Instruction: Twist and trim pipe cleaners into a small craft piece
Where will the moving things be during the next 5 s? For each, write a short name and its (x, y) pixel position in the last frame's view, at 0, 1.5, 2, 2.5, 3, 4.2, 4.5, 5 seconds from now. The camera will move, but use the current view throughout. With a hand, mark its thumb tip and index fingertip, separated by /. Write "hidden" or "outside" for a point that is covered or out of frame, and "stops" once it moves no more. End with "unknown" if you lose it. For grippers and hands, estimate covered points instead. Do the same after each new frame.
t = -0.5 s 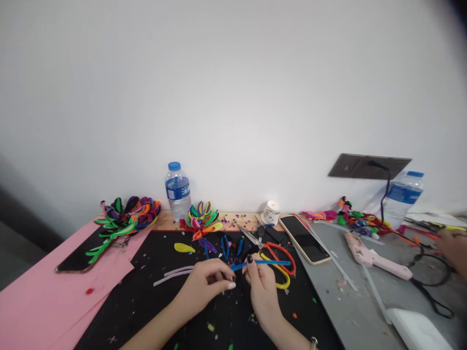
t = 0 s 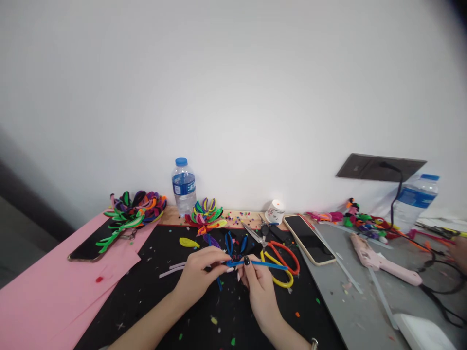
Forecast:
blue pipe cleaner: (256, 263) (255, 269) (250, 273) (253, 272) (252, 264) (259, 268) (256, 271) (254, 277)
left hand: (228, 265)/(231, 262) (229, 260)/(230, 258) (227, 253)/(226, 265) (228, 254)/(230, 265) (240, 292)/(233, 303) (234, 259)/(233, 267) (232, 259)/(233, 270) (231, 256)/(230, 268)
right hand: (245, 259)/(242, 278) (243, 263)/(239, 277) (238, 266)/(232, 278) (240, 263)/(234, 271) (243, 267)/(251, 290) (246, 263)/(241, 275) (243, 266)/(239, 280) (239, 269)/(236, 287)

